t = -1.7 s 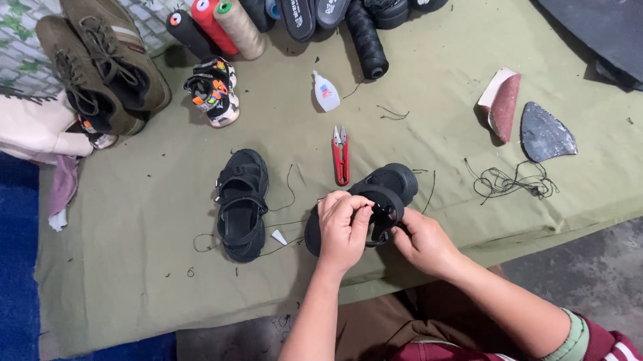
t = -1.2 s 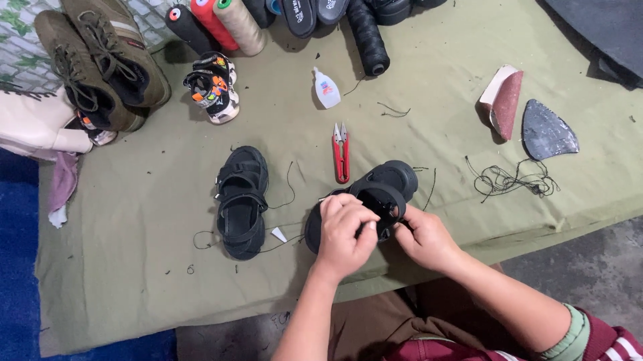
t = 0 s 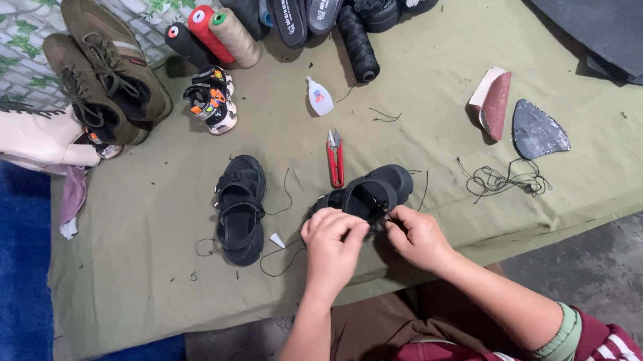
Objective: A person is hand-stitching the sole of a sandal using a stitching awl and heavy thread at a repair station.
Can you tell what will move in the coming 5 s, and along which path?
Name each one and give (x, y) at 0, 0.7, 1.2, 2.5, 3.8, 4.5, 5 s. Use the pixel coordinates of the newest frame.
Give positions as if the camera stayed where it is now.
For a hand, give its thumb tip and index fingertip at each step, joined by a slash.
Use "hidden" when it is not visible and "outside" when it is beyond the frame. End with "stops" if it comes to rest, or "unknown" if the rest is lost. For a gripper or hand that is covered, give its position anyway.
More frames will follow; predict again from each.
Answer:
black sandal: (364, 204) (371, 210) (371, 210) (384, 205) (375, 205) stops
wooden-handled stitching awl: hidden (427, 244) (427, 244) (427, 244) (427, 244) (414, 233) (415, 233)
black stitching thread: (276, 263) (266, 271) (272, 265) (281, 259) (283, 258) stops
left hand: (365, 227)/(366, 232) (336, 227)/(340, 235) (345, 210)/(350, 216) (375, 206)/(375, 218) (400, 233)/(393, 226) (387, 231)/(380, 226) (357, 238)/(369, 240)
right hand: (390, 225)/(392, 229) (422, 212)/(427, 205) (410, 200)/(406, 205) (402, 193)/(407, 194) (404, 218)/(409, 219) (403, 239)/(408, 223) (404, 237)/(410, 223)

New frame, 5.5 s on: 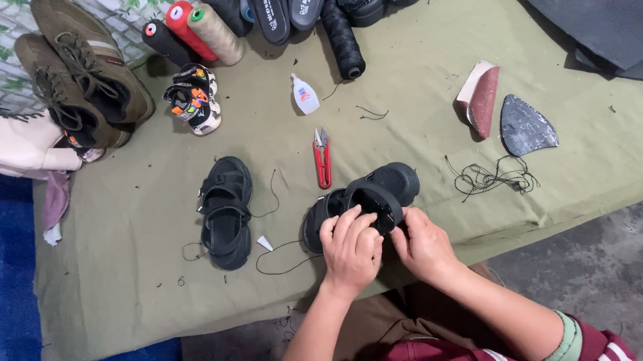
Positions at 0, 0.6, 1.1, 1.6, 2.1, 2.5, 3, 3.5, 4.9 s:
black sandal: (364, 203) (362, 201) (362, 203) (362, 203) (358, 203) (354, 203) (347, 202) (349, 202) (352, 204)
left hand: (383, 238)/(376, 237) (373, 212)/(369, 218) (371, 216)/(366, 211) (397, 240)/(370, 213) (367, 209)/(367, 216) (356, 207)/(358, 215) (349, 209)/(352, 214) (351, 209)/(354, 210) (354, 223)/(352, 205)
right hand: (391, 228)/(397, 219) (392, 227)/(396, 219) (390, 230)/(394, 220) (392, 228)/(395, 218) (389, 229)/(392, 217) (395, 236)/(399, 220) (395, 236)/(387, 222) (400, 239)/(395, 231) (411, 238)/(414, 218)

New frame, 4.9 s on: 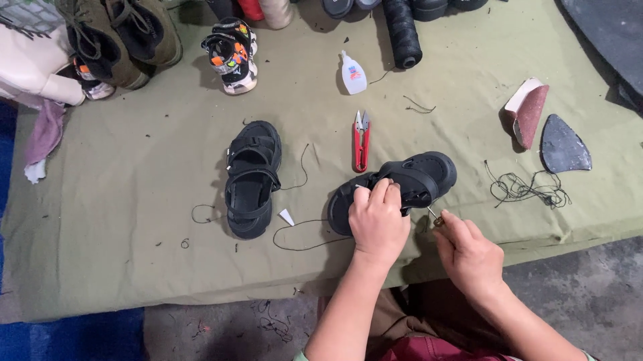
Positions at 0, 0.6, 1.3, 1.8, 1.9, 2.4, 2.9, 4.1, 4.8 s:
wooden-handled stitching awl: (440, 223) (442, 224) (442, 232) (450, 239) (458, 242) (470, 227) (496, 179) (517, 168) (517, 168)
black stitching thread: (287, 237) (287, 237) (287, 237) (287, 237) (287, 237) (287, 237) (287, 237) (300, 233) (303, 233)
left hand: (391, 208)/(395, 189) (396, 198)/(398, 190) (397, 197)/(400, 191) (397, 194)/(399, 191) (395, 191)/(398, 191) (412, 203)/(403, 191) (411, 199)/(400, 191) (408, 201)/(401, 186) (412, 207)/(405, 191)
right hand: (438, 234)/(446, 214) (436, 237)/(444, 217) (434, 242)/(438, 224) (448, 240)/(439, 242) (456, 247)/(446, 243) (470, 240)/(472, 221) (490, 193)/(505, 174) (454, 222)/(453, 227) (455, 246)/(461, 245)

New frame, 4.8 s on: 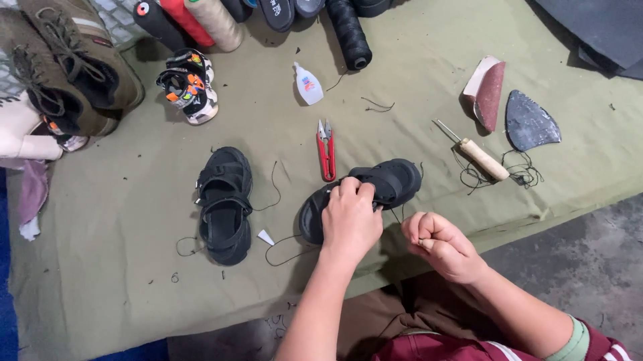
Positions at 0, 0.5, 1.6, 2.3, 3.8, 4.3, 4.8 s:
black sandal: (366, 193) (363, 190) (368, 185) (371, 192) (344, 207) stops
black stitching thread: (279, 252) (281, 251) (406, 202) (421, 217) (285, 148) (255, 143) (276, 138)
left hand: (377, 211)/(368, 196) (375, 207)/(368, 193) (362, 200)/(356, 196) (351, 194)/(350, 204) (225, 114)/(246, 120) (133, 93)/(171, 102) (152, 32)/(167, 62)
right hand: (421, 246)/(428, 244) (399, 220)/(401, 201) (436, 213)/(430, 210) (434, 223)/(433, 220) (382, 206)/(367, 162) stops

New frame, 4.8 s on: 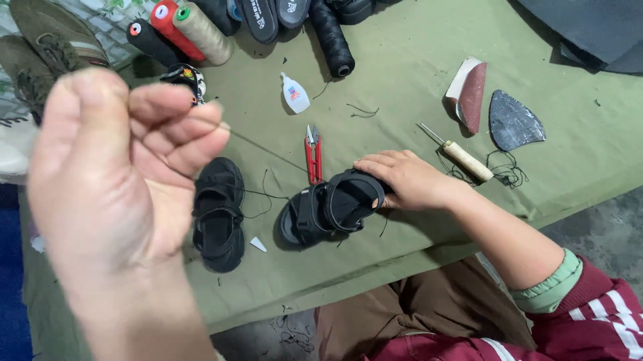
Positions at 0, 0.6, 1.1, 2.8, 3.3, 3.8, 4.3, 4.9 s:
black sandal: (333, 209) (325, 205) (312, 198) (364, 211) (359, 209) (350, 202) (346, 217) (318, 213)
black stitching thread: (261, 148) (325, 183) (373, 209) hidden (430, 294) (417, 269) (384, 205) (329, 152)
left hand: (109, 70)/(126, 93) (414, 112)/(418, 126) (247, 201)/(244, 190) (342, 246)/(315, 241) (343, 245)/(301, 249) (349, 245)/(304, 248) (367, 275)/(341, 251) (288, 236)/(309, 239)
right hand: (371, 205)/(355, 165) (375, 230)/(384, 193) (441, 191)/(417, 202) unknown

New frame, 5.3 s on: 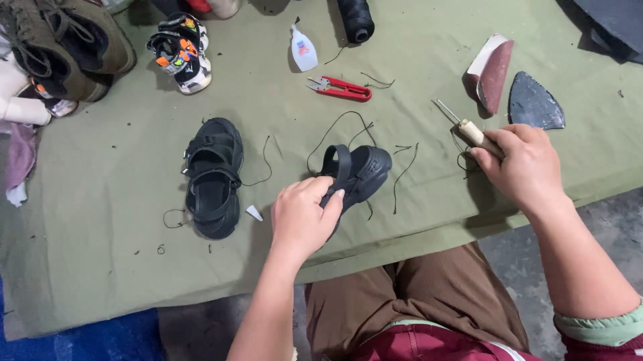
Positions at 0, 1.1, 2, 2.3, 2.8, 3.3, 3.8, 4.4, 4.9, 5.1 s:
black sandal: (344, 188) (351, 200) (351, 197) (355, 198) (355, 198) (354, 197) (354, 196) (349, 194) stops
wooden-handled stitching awl: (474, 135) (437, 246) (413, 249) (407, 238) (406, 238) (401, 240) (401, 238) (399, 228) stops
left hand: (337, 193)/(331, 194) (361, 209)/(366, 210) (349, 198)/(347, 190) (355, 195)/(352, 187) (356, 197)/(352, 190) (354, 197)/(353, 191) (355, 199)/(354, 195) (350, 194)/(347, 191) stops
right hand: (481, 150)/(487, 137) (448, 259)/(437, 245) (422, 260)/(413, 242) (413, 252)/(405, 229) (412, 249)/(402, 230) (408, 247)/(394, 237) (409, 242)/(393, 238) (401, 235)/(392, 228) (406, 243)/(404, 216) (401, 236)/(394, 219)

